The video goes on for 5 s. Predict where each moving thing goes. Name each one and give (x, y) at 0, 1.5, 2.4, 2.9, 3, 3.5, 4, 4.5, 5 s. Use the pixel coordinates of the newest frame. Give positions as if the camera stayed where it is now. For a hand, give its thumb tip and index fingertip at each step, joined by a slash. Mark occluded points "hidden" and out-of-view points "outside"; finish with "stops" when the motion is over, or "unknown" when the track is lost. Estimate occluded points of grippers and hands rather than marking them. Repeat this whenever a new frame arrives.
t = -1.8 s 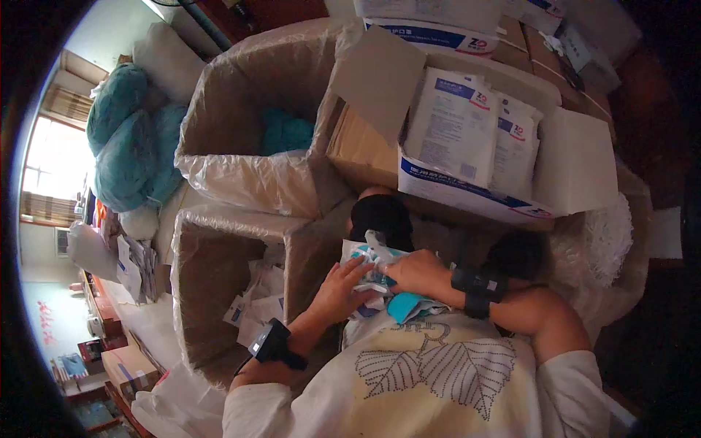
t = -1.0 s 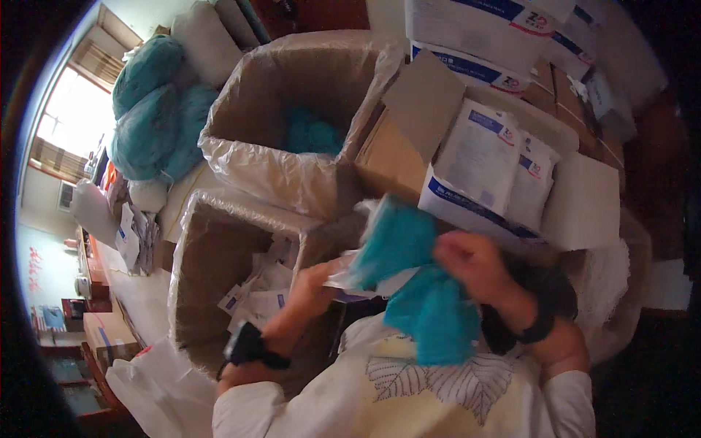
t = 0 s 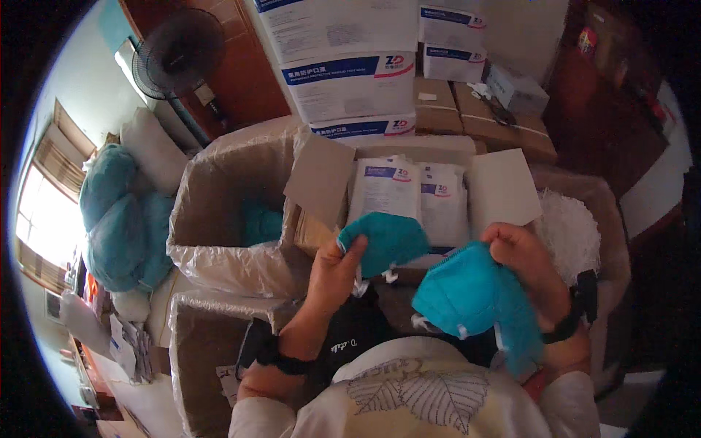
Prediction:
stack of teal face masks: (466, 290) (390, 258) (380, 256) (378, 279) (388, 273) (387, 264) (460, 157) (424, 182) (464, 134)
bunch of white elastic straps: hidden (432, 310) (382, 307) (377, 316) (382, 312) (376, 302) (411, 246) (422, 290) (434, 254)
left hand: (361, 239)/(373, 232) (342, 263)/(368, 242) (372, 278)/(363, 247) (367, 279)/(356, 242) (355, 277)/(352, 243) (348, 251)/(363, 241) (377, 285)/(387, 271) (409, 281)/(431, 176) (437, 266)/(463, 266)
right hand: (491, 244)/(480, 249) (410, 195)/(414, 189) (411, 208)/(413, 199) (382, 261)/(380, 239) (389, 244)/(387, 228) (392, 233)/(392, 219) (466, 117)/(464, 104) (401, 118)/(395, 95) (447, 86)/(445, 81)

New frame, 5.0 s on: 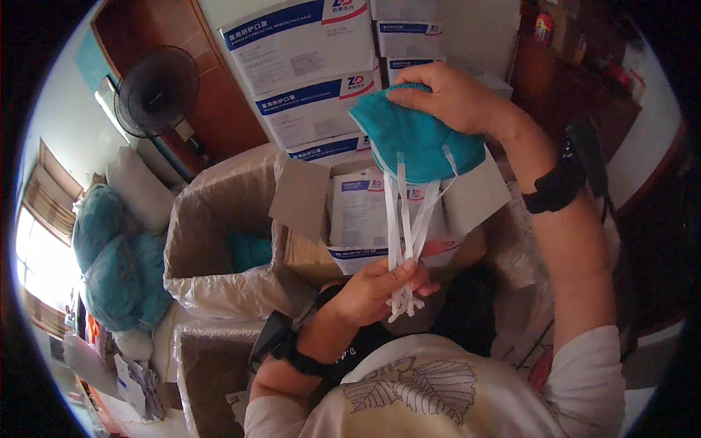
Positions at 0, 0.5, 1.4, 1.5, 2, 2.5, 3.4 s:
stack of teal face masks: (416, 137) (420, 152) (313, 288) (318, 284) (324, 276) (359, 296) (339, 285)
bunch of white elastic straps: (405, 246) (373, 238) (337, 289) (341, 287) (345, 287) (350, 284) (351, 286)
left hand: (410, 257)/(437, 255) (362, 283)/(359, 268) (322, 278)/(336, 281) (328, 277)/(342, 279) (330, 271)/(346, 266) (337, 270)/(355, 261) (347, 285)/(359, 289)
right hand: (395, 98)/(396, 93) (405, 116)/(412, 120) (364, 294)/(360, 278) (353, 304)/(352, 294) (355, 279)/(354, 291) (360, 279)/(357, 291) (374, 313)/(382, 309)

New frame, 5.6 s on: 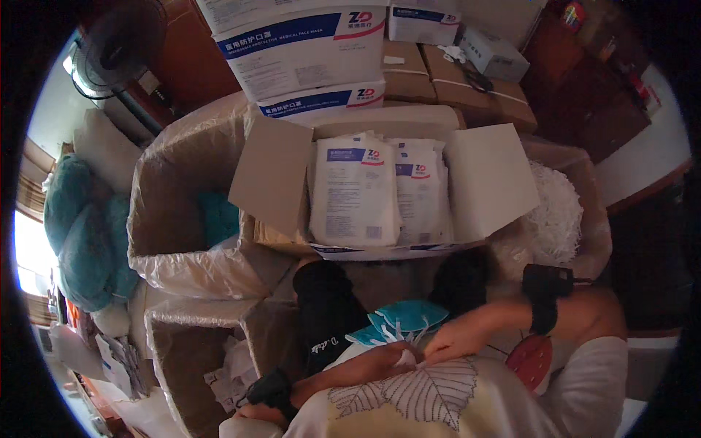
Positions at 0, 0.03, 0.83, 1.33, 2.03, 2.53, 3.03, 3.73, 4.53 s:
stack of teal face masks: (400, 322) (400, 321) (351, 272) (349, 271) (351, 272) (303, 295) (359, 274) (357, 274) (341, 307)
bunch of white elastic straps: (403, 350) (403, 350) (335, 294) (328, 287) (337, 292) (330, 290) (329, 291) (331, 288) (361, 326)
left hand: (415, 367)/(418, 357) (417, 369)/(420, 358) (308, 276)/(333, 268) (317, 278)/(338, 265) (320, 278)/(344, 263) (331, 286)/(337, 273) (328, 288)/(341, 277) (326, 284)/(345, 273) (369, 336)/(369, 333)
right hand: (429, 365)/(439, 363) (433, 366)/(442, 364) (394, 324)/(393, 337) (338, 311)/(338, 310) (343, 314)/(337, 290) (350, 311)/(354, 317) (349, 301)/(357, 314) (346, 309)/(346, 294) (378, 344)/(380, 341)

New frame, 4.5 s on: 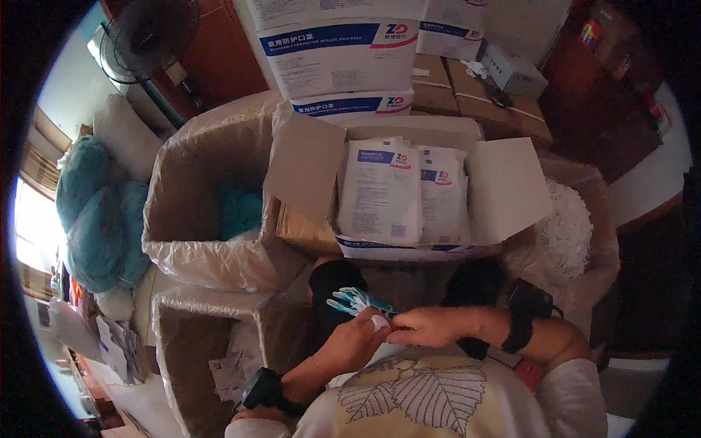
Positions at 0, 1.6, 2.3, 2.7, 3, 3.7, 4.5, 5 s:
stack of teal face masks: (359, 302) (374, 268) (375, 270) (371, 274) (398, 309) (339, 296) (365, 346) (373, 333)
bunch of white elastic straps: (377, 322) (349, 287) (341, 281) (338, 283) (365, 343) (296, 297) (332, 275) (365, 295)
left hand: (384, 332)/(384, 330) (330, 276)/(341, 281) (326, 279)/(341, 275) (324, 283)/(340, 284) (359, 342)/(371, 356) (282, 289)/(290, 291) (228, 264)/(258, 242) (363, 319)/(365, 312)
right hand: (393, 340)/(394, 338) (389, 312)/(391, 316) (363, 307)/(356, 312) (363, 314)/(358, 323) (406, 370)/(406, 375) (420, 293)/(415, 299) (376, 333)/(370, 322) (382, 328)/(378, 311)

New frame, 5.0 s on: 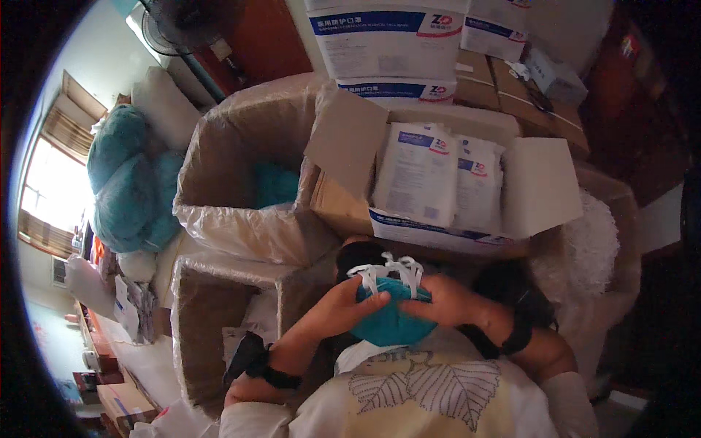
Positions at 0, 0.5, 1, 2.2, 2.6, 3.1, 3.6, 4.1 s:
stack of teal face masks: (392, 313) (395, 313) (391, 340) (421, 354) (350, 316) (342, 315) (376, 305) (393, 326)
bunch of white elastic straps: (390, 274) (393, 272) (387, 272) (420, 330) (312, 266) (365, 259) (391, 263) (418, 294)
left hand: (384, 296)/(387, 292) (381, 289)/(383, 279) (376, 304)/(382, 298) (407, 362)/(404, 347) (331, 276)/(343, 278) (390, 304)/(407, 305) (361, 291)/(372, 282) (403, 304)/(395, 285)
right hand: (402, 309)/(400, 292) (406, 273)/(394, 278) (412, 264)/(410, 290) (459, 369)/(472, 363) (513, 318)/(507, 316) (394, 310)/(392, 284) (409, 314)/(416, 305) (414, 322)/(419, 313)

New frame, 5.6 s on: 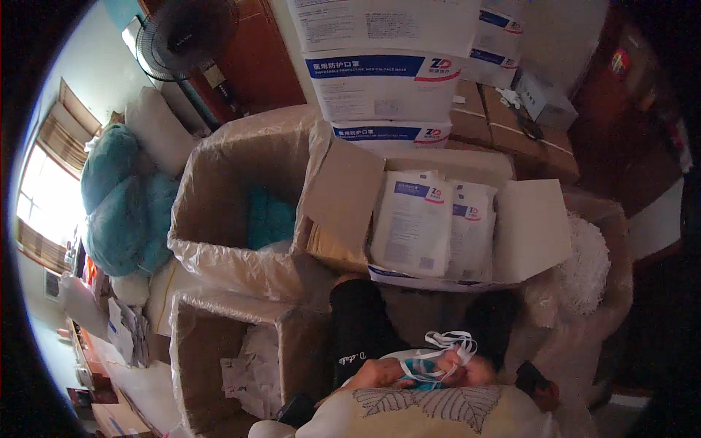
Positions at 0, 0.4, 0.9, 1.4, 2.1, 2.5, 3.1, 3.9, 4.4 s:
stack of teal face masks: (418, 372) (415, 377) (425, 376) (394, 352) (267, 219) hidden hidden hidden hidden
bunch of white elastic straps: (447, 353) (443, 342) (447, 359) (538, 332) (598, 291) hidden hidden hidden hidden
sealed white mask packets: (413, 222) (413, 222) (413, 222) (413, 222) (413, 222) (413, 222) (416, 219) (418, 215) (404, 202)
left hand: (429, 372)/(436, 362) (420, 369)/(426, 364) (431, 375)/(436, 374) (370, 338)/(383, 341) (242, 226)/(244, 221) (298, 246)/(295, 238) (386, 256)/(390, 243) (411, 274)/(405, 237) (403, 260)/(394, 220)
right hand: (458, 347)/(457, 362) (440, 351)/(427, 355) (453, 346)/(454, 364) (540, 332)/(536, 338) (605, 281)/(601, 278) (615, 235)/(614, 234) (440, 234)/(437, 230) (439, 236)/(441, 210) (428, 226)/(414, 211)

